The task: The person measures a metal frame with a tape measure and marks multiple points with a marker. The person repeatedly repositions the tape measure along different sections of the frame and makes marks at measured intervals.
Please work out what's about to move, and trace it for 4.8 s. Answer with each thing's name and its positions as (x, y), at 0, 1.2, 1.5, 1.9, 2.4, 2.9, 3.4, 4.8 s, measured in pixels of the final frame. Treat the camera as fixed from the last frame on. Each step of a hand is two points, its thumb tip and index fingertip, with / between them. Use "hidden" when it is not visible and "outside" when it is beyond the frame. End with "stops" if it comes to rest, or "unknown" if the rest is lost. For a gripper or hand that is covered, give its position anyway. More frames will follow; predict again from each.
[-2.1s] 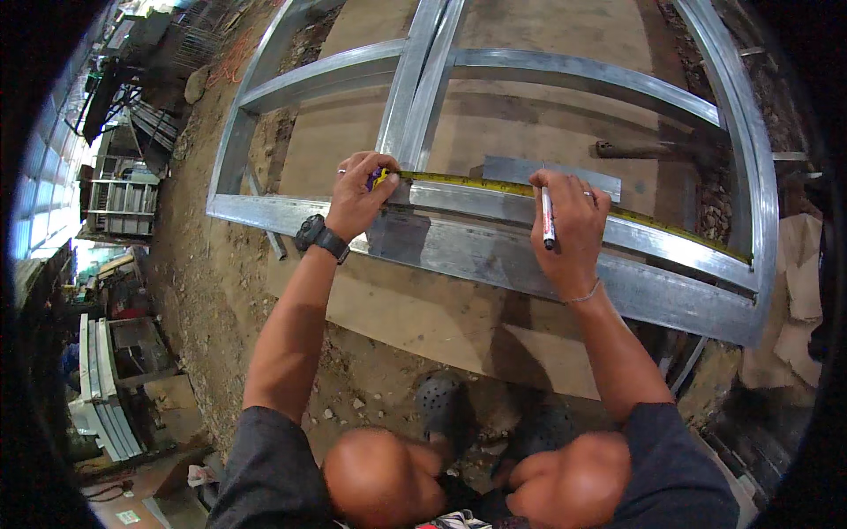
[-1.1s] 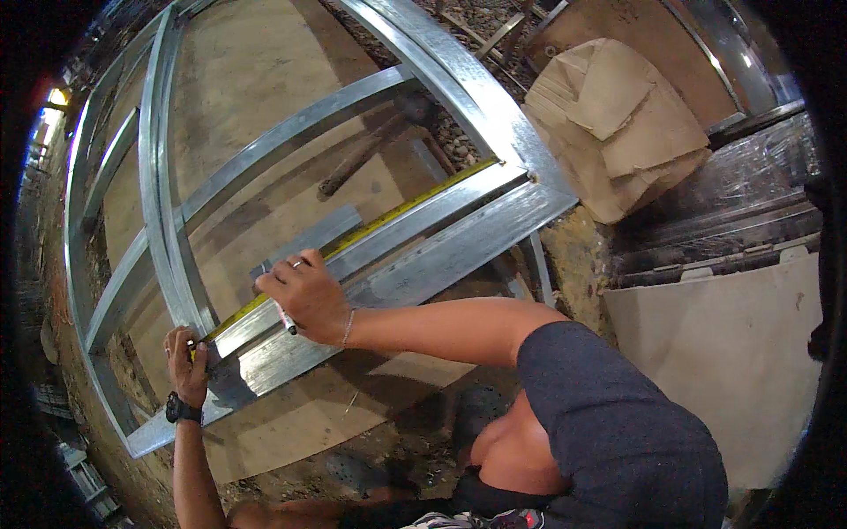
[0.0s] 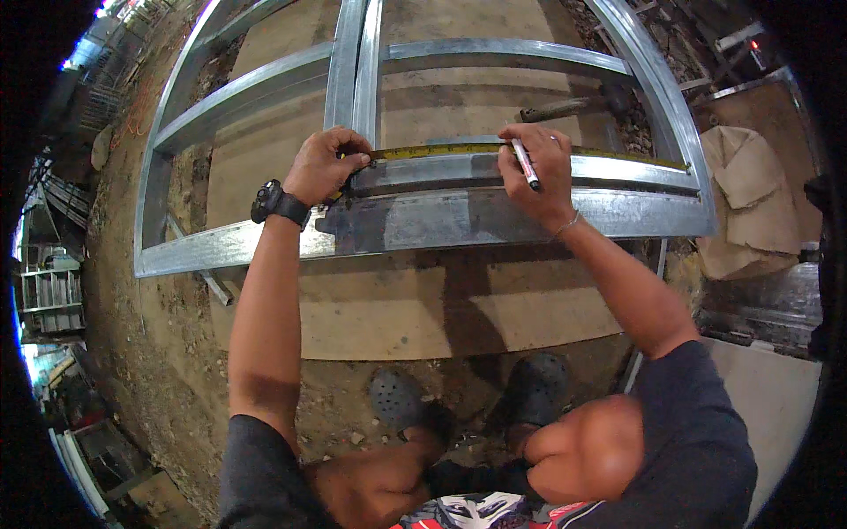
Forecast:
white marker with black end: (525, 163) (525, 162) (531, 163) (563, 175) (496, 186) (457, 176) (461, 174) (477, 190)
right hand: (507, 153)/(505, 137) (510, 146)/(509, 134) (513, 145)/(512, 134) (537, 150)/(539, 133) (460, 180)/(468, 175) (429, 173)/(438, 167) (430, 172)/(440, 166) (448, 183)/(449, 167)

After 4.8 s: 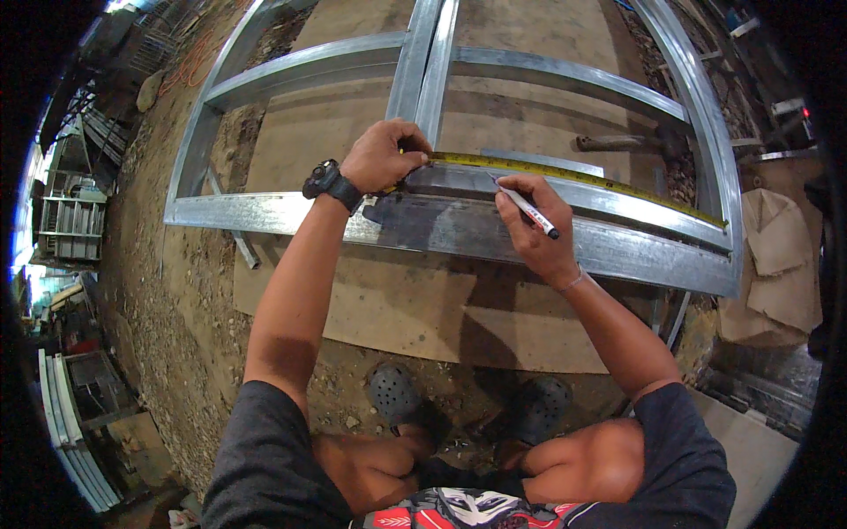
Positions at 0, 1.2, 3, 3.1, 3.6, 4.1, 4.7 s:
white marker with black end: (528, 209) (526, 208) (525, 215) (526, 213) (525, 211) (525, 210) (503, 238)
right hand: (501, 197)/(505, 182) (501, 199)/(503, 184) (500, 205)/(503, 191) (500, 203)/(503, 190) (500, 202)/(503, 188) (501, 197)/(503, 184) (482, 227)/(479, 208)

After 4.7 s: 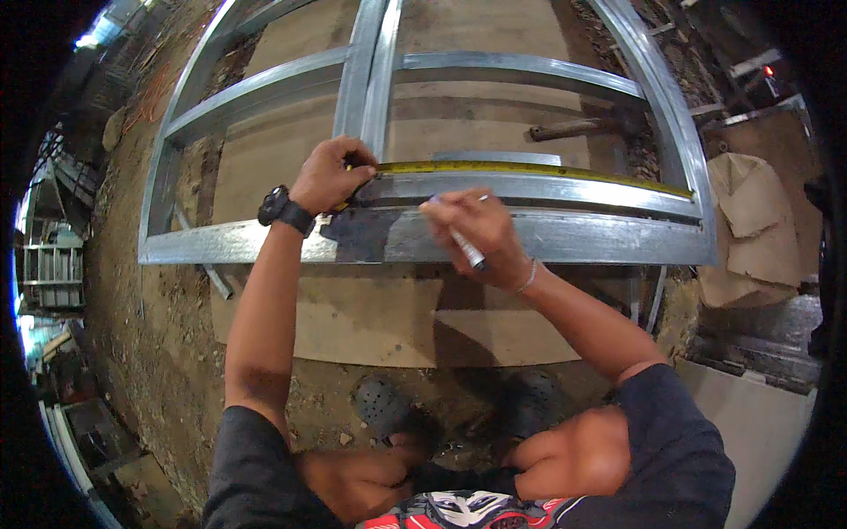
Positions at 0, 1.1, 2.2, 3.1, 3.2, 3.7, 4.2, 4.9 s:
purple and yellow tape measure: (351, 185) (351, 186) (351, 185) (354, 184) (355, 183) (355, 170) (333, 184) (333, 185)
white marker with black end: (461, 239) (445, 245) (445, 243) (522, 178) (545, 161) (548, 157) (537, 143) (535, 147)
left hand: (369, 173)/(369, 164) (372, 172)/(371, 163) (371, 172)/(371, 163) (373, 173)/(372, 164) (372, 172)/(372, 164) (370, 165)/(372, 148) (442, 219)/(420, 172) (441, 223)/(420, 174)
right hand: (439, 231)/(432, 213) (440, 245)/(419, 227) (438, 245)/(419, 229) (497, 170)/(495, 143) (524, 161)/(522, 139) (530, 144)/(530, 134) (521, 130)/(519, 119) (517, 134)/(515, 121)

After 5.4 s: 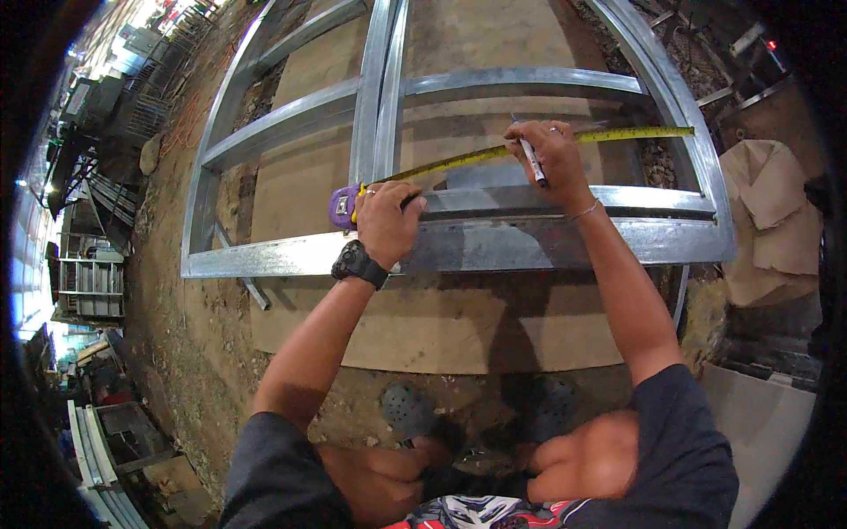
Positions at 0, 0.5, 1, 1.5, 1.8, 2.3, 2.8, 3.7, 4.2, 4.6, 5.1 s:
purple and yellow tape measure: (348, 206) (354, 206) (347, 208) (360, 203) (368, 200) (396, 191) (411, 185) (392, 196) (402, 192) (398, 192) (390, 195)
white marker with black end: (532, 157) (531, 156) (529, 158) (504, 177) (540, 185) (561, 194) (565, 190) (716, 230) (727, 233) (728, 233) (716, 226)
left hand: (417, 199)/(413, 184) (503, 216)/(473, 177) (486, 238)/(465, 190) (446, 176)/(443, 165) (440, 185)/(430, 187) (487, 187)/(479, 183) (527, 181)/(518, 183) stops
right hand: (514, 145)/(511, 136) (512, 147)/(511, 135) (511, 146)/(507, 132) (502, 167)/(494, 153) (539, 177)/(536, 163) (562, 188)/(559, 168) (559, 189)/(566, 168) (713, 201)/(699, 192) (720, 208)/(720, 207) (722, 209)/(723, 209) (703, 204)/(709, 207)

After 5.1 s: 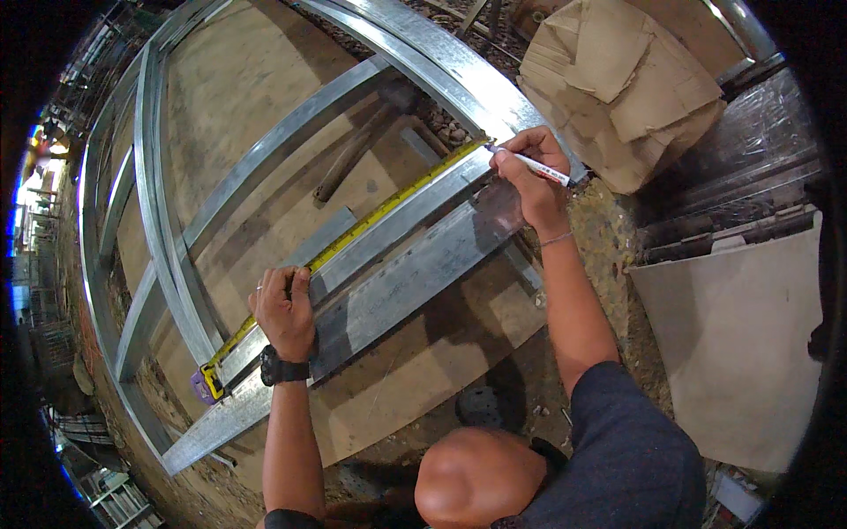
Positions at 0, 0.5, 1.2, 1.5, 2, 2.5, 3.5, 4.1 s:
white marker with black end: (532, 164) (497, 181) (494, 184) (491, 185) (491, 185) (495, 184) (506, 176) (507, 176)
right hand: (500, 153)/(511, 150) (457, 165)/(476, 184) (455, 167)/(475, 184) (453, 168)/(476, 185) (451, 169)/(474, 187) (455, 167)/(474, 186) (468, 158)/(485, 176) (470, 159)/(484, 175)

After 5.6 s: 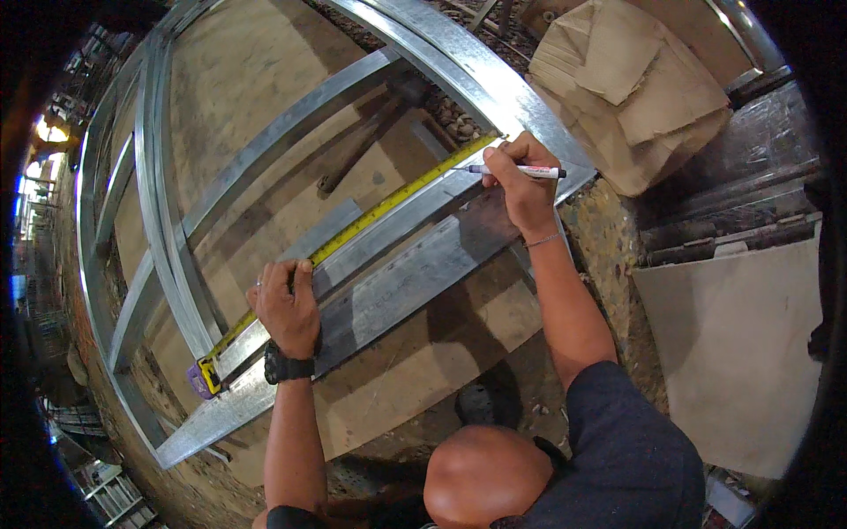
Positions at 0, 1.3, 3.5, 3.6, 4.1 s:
white marker with black end: (521, 171) (526, 173) (490, 191) stops
right hand: (486, 151)/(500, 167) (490, 152)/(503, 169) (448, 181)/(472, 191) stops

